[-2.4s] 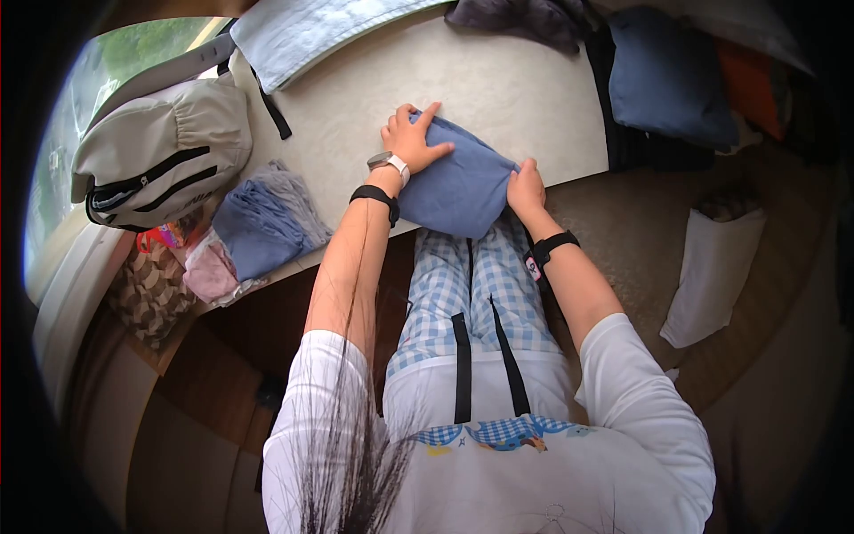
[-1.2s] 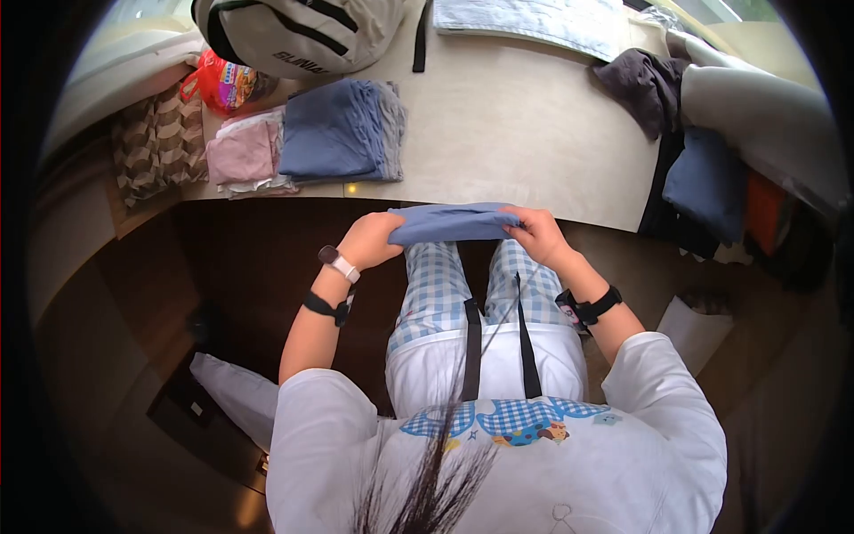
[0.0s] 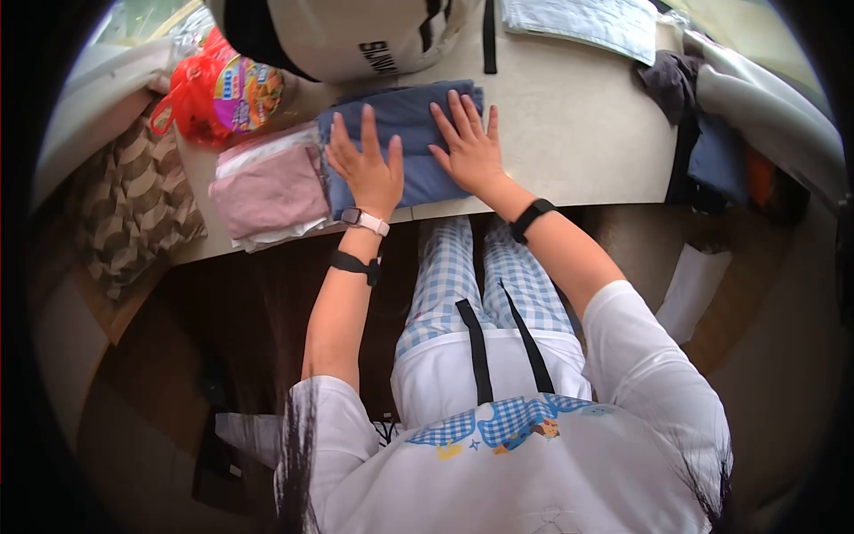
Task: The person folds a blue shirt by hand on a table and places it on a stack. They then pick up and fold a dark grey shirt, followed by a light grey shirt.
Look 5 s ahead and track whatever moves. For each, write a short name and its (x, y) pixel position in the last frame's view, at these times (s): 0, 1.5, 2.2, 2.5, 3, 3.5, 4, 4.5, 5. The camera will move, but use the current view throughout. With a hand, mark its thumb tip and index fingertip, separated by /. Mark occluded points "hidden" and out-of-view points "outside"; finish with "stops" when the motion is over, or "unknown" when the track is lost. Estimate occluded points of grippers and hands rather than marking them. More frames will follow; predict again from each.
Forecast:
blue shirt: (721, 158) (755, 222) (722, 319) (716, 347) (731, 391) (737, 327) (708, 385) (611, 203) (570, 191)
left hand: (399, 140)/(367, 109) (676, 223)/(661, 191) (707, 400)/(735, 392) (706, 472)/(734, 467) (706, 453)/(762, 407) (732, 430)/(741, 442) (754, 435)/(746, 456) (573, 263)/(554, 246) (561, 180)/(543, 173)
right hand: (433, 149)/(438, 105) (765, 253)/(760, 231) (744, 365)/(744, 317) (748, 409)/(743, 375) (760, 437)/(748, 447) (774, 341)/(770, 333) (751, 413)/(759, 393) (694, 291)/(686, 291) (656, 316)/(651, 319)

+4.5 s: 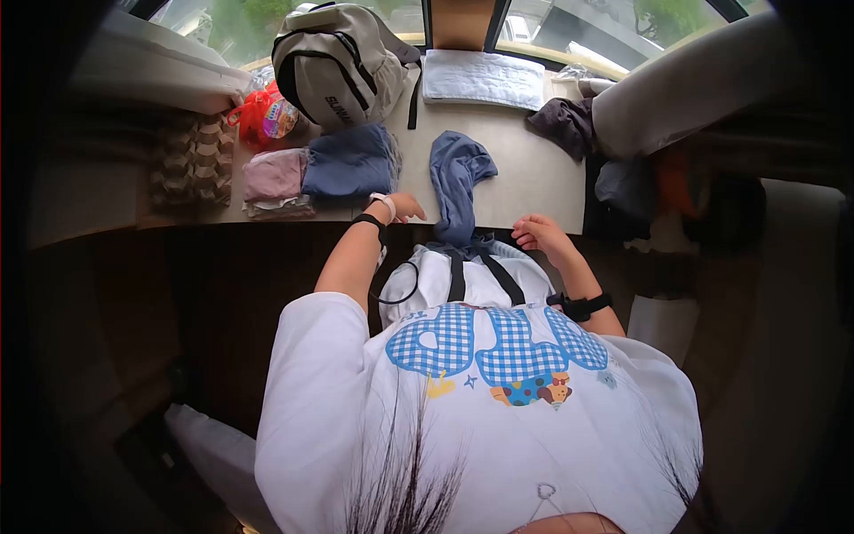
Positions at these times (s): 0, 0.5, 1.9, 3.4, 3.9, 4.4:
blue shirt: (456, 180) (468, 209) (561, 129) (489, 185) (528, 162) (551, 197)
left hand: (425, 220)/(420, 216) (463, 203)/(452, 200) (335, 196)/(336, 173) (306, 148)/(315, 136) (330, 96)/(342, 82) (384, 120)/(395, 102)
right hand: (522, 220)/(517, 225) (553, 313)/(548, 317) (631, 134)/(613, 97) (683, 164)/(677, 153) (723, 165)/(713, 157) (712, 237)/(713, 226)

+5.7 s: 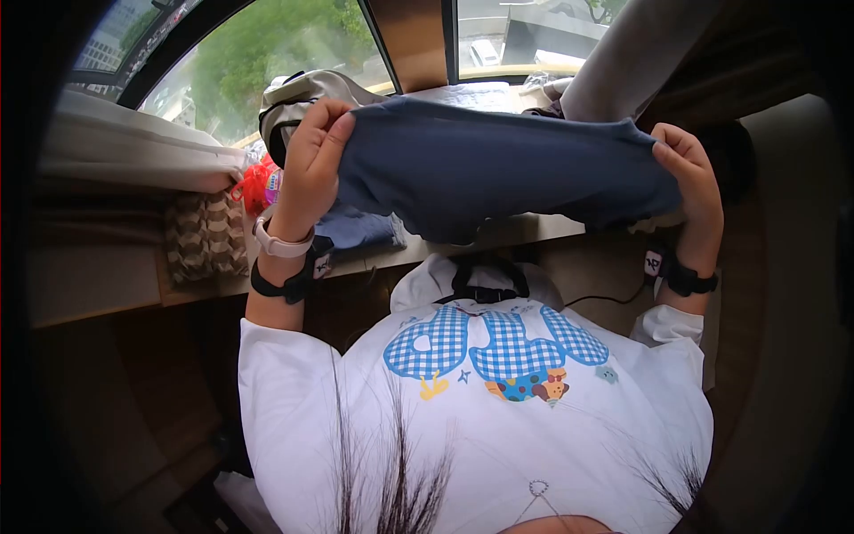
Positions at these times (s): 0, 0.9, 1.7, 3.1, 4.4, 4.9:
blue shirt: (494, 167) (505, 190) (523, 210) (490, 201) (331, 214) (346, 203)
left hand: (346, 117)/(356, 118) (477, 178)/(472, 121) (465, 203)/(468, 186) (471, 168)/(465, 145) (187, 201)/(179, 160) (156, 218)/(154, 183)
right hand: (655, 145)/(661, 151) (534, 176)/(548, 177) (575, 178)/(582, 188) (521, 214)/(530, 165) (449, 255)/(454, 226) (508, 212)/(509, 206)

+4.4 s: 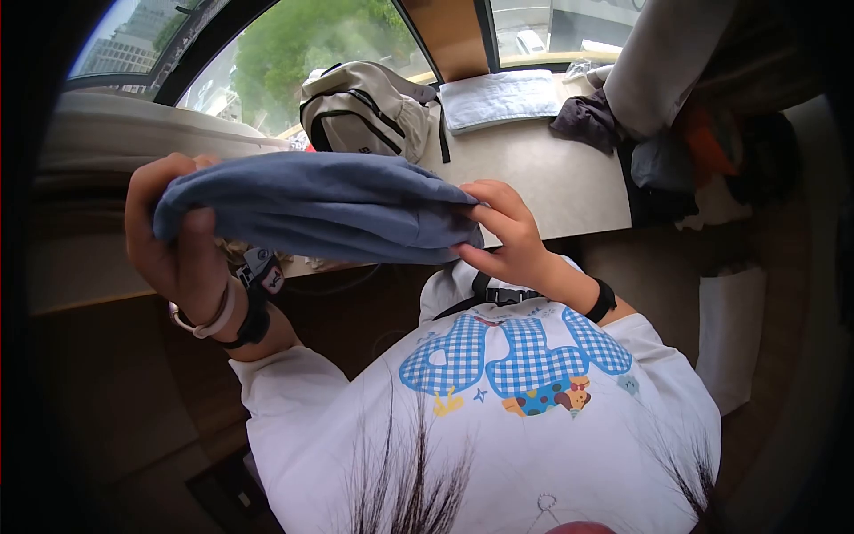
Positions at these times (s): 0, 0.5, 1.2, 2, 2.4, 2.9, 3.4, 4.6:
blue shirt: (327, 207) (339, 197) (335, 236) (343, 160) (347, 197) (376, 217) (386, 354) (372, 263)
left hand: (189, 204)/(186, 170) (169, 217)/(170, 188) (187, 247)/(179, 208) (205, 125)/(203, 123) (238, 185)/(217, 159) (231, 255)/(217, 230) (288, 430)/(276, 425) (215, 329)/(219, 294)
right hand: (462, 247)/(465, 217) (525, 203)/(524, 197) (473, 225)/(459, 218) (513, 185)/(503, 180) (467, 214)/(457, 211) (561, 176)/(545, 174) (497, 259)/(489, 261) (560, 215)/(545, 215)

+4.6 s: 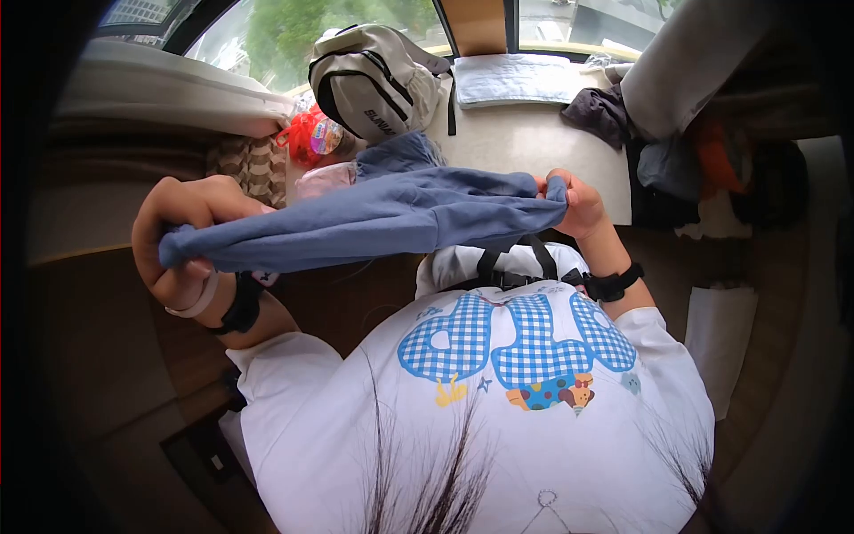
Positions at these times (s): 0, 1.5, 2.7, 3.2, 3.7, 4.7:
blue shirt: (380, 218) (445, 298) (466, 288) (454, 197) (457, 156) (430, 315)
left hand: (195, 274)/(205, 235) (383, 376)/(379, 360) (405, 378)/(414, 368) (330, 223)/(350, 196) (309, 132)/(312, 125) (330, 358)/(345, 371)
right hand: (574, 197)/(559, 195) (523, 198)/(519, 200) (487, 216)/(478, 214) (604, 167)/(594, 159) (634, 163)/(625, 156) (616, 308)/(610, 304)

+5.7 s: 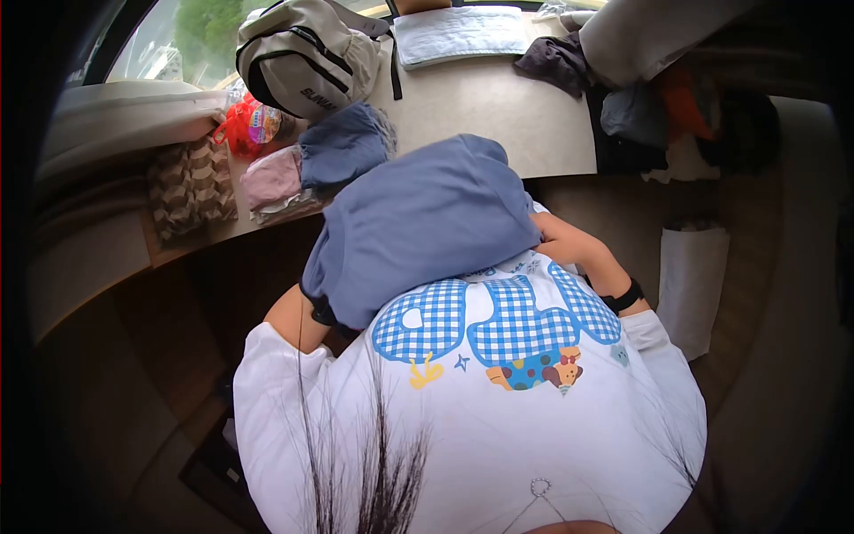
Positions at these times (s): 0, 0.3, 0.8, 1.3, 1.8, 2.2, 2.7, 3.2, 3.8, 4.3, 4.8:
blue shirt: (427, 224) (470, 209) (468, 203) (479, 218) (477, 92) (482, 82) (474, 141) (479, 142) (491, 152) (438, 143) (336, 136)
left hand: (402, 201)/(463, 226) (372, 186)/(420, 206) (390, 213)/(392, 198) (404, 255)/(409, 240) (389, 65)/(396, 56) (416, 119)/(424, 111) (441, 117)/(440, 123) (457, 120)/(453, 119) (480, 131)/(478, 130) (406, 151)/(405, 143) (303, 143)/(306, 141)
right hand: (518, 253)/(498, 229) (527, 226)/(511, 212) (525, 246)/(534, 197) (546, 258)/(540, 235) (576, 85)/(571, 69) (557, 143)/(545, 124) (512, 136)/(511, 135) (510, 140)/(516, 139) (515, 164)/(515, 167) (479, 142)/(477, 133) (360, 114)/(375, 108)

